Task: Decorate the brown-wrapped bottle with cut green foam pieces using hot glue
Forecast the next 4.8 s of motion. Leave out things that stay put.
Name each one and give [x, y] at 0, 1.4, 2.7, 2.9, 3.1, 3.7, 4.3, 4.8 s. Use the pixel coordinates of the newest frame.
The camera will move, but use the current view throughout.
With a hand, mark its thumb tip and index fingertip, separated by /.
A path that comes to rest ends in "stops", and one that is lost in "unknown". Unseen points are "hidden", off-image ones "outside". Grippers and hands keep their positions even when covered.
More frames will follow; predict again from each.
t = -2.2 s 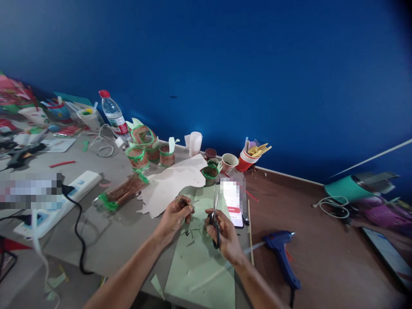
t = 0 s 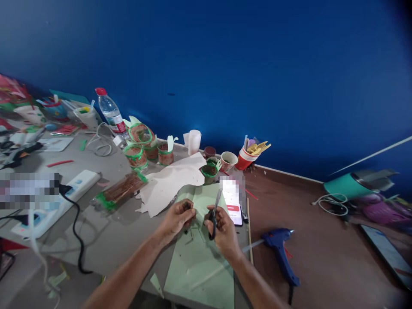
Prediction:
black-handled scissors: [214, 213] [203, 223] stops
small light green foam piece: [199, 212] [191, 204] [187, 202] stops
left hand: [199, 209]/[194, 213] [192, 204]/[188, 207] stops
right hand: [203, 219]/[208, 209] [199, 234]/[196, 222] [196, 238]/[193, 228] stops

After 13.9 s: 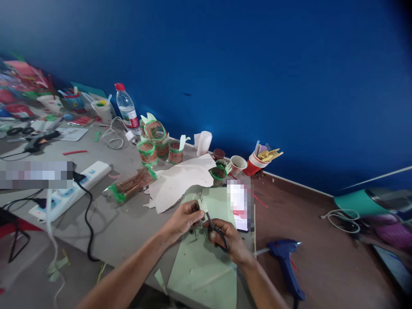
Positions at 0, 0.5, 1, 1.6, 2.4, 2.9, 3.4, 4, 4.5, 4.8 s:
black-handled scissors: [211, 223] [211, 223] [211, 224] [211, 223] [228, 218] [228, 214] [225, 213] [215, 220] [212, 225] [210, 225]
small light green foam piece: [203, 206] [201, 205] [202, 206] [202, 205] [211, 219] [212, 221] [212, 223] [209, 214] [204, 208] [202, 207]
left hand: [208, 212]/[200, 217] [207, 209]/[200, 218] [208, 210]/[197, 219] [207, 210]/[199, 219] [207, 224]/[203, 227] [212, 225]/[207, 225] [214, 224]/[208, 223] [211, 215]/[204, 217] [206, 210]/[198, 217] [206, 209]/[198, 215]
right hand: [211, 234]/[203, 230] [211, 234]/[202, 230] [212, 235]/[203, 231] [212, 233]/[204, 229] [215, 222]/[222, 209] [215, 219]/[222, 209] [214, 218]/[220, 209] [208, 230]/[207, 220] [204, 238]/[201, 227] [203, 240]/[201, 230]

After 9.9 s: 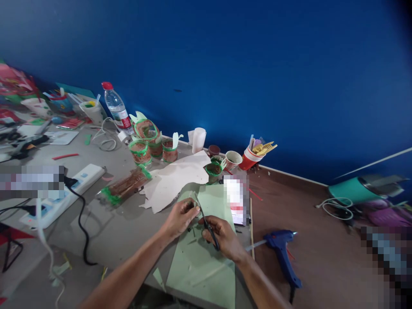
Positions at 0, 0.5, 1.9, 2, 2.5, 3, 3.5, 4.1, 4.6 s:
black-handled scissors: [205, 222] [204, 221] [216, 214] [217, 213] [216, 213] [214, 214] [215, 213] [214, 214] [205, 223]
right hand: [198, 234]/[198, 228] [199, 231]/[196, 228] [211, 221]/[207, 212] [210, 221]/[208, 210] [206, 225]/[206, 211] [204, 223]/[205, 214] [205, 222]/[206, 213] [205, 222]/[205, 214] [200, 235]/[196, 225]

